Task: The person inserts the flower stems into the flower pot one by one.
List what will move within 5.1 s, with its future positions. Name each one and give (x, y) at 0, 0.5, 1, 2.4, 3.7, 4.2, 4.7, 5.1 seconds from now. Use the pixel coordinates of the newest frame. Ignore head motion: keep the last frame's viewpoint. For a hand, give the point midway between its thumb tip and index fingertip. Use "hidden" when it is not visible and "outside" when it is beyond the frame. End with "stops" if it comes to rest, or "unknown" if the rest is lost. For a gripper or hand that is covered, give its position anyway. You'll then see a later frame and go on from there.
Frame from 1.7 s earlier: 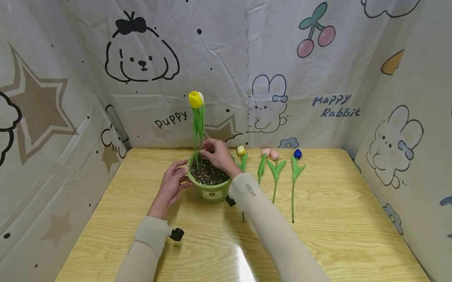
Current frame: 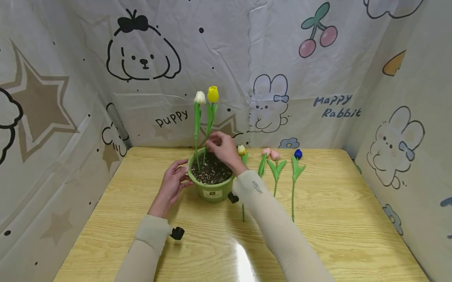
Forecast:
yellow tulip: (210, 125) (208, 127) (206, 129) (219, 131) stops
right hand: (208, 140) (205, 143) (204, 146) (238, 140) (296, 177) (293, 181) (292, 182) (289, 184)

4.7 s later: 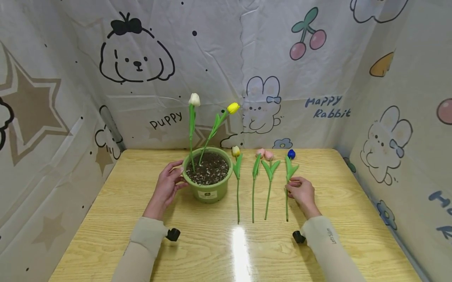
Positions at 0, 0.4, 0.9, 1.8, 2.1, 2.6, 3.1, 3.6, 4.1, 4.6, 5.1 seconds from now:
blue tulip: (288, 178) (286, 178) (287, 178) (288, 176) (287, 170) (282, 164) (275, 154) (268, 138) (258, 124) (242, 117) (231, 118)
right hand: (285, 181) (283, 183) (284, 182) (285, 178) (284, 174) (279, 169) (270, 162) (262, 148) (252, 133) (236, 128) (227, 128)

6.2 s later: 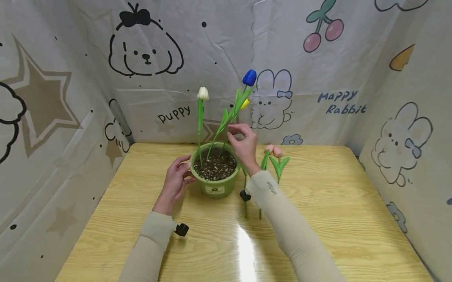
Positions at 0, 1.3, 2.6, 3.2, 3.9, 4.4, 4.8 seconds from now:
blue tulip: (233, 118) (228, 123) (224, 124) (223, 124) (224, 123) stops
right hand: (228, 130) (224, 136) (222, 141) (222, 142) (223, 141) (224, 139) (225, 137)

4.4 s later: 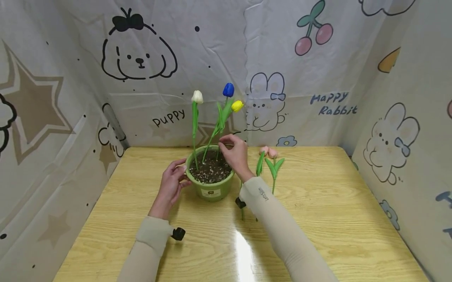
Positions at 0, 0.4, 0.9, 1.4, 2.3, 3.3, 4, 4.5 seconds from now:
right hand: (219, 141) (220, 140) (234, 138) (258, 149) (281, 174) (267, 180) (266, 181) (264, 182)

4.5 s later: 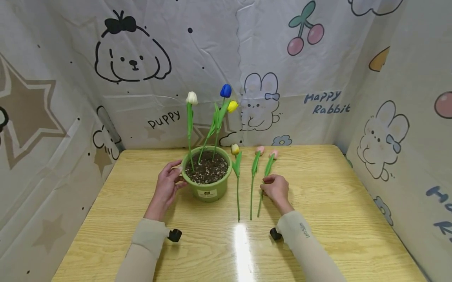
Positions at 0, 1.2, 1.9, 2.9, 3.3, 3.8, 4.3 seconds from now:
pink tulip with spread leaves: (266, 177) (267, 169) (266, 146) (247, 122) (239, 124) (234, 126) (233, 127)
right hand: (260, 181) (264, 173) (261, 155) (240, 132) (234, 133) (229, 136) (227, 138)

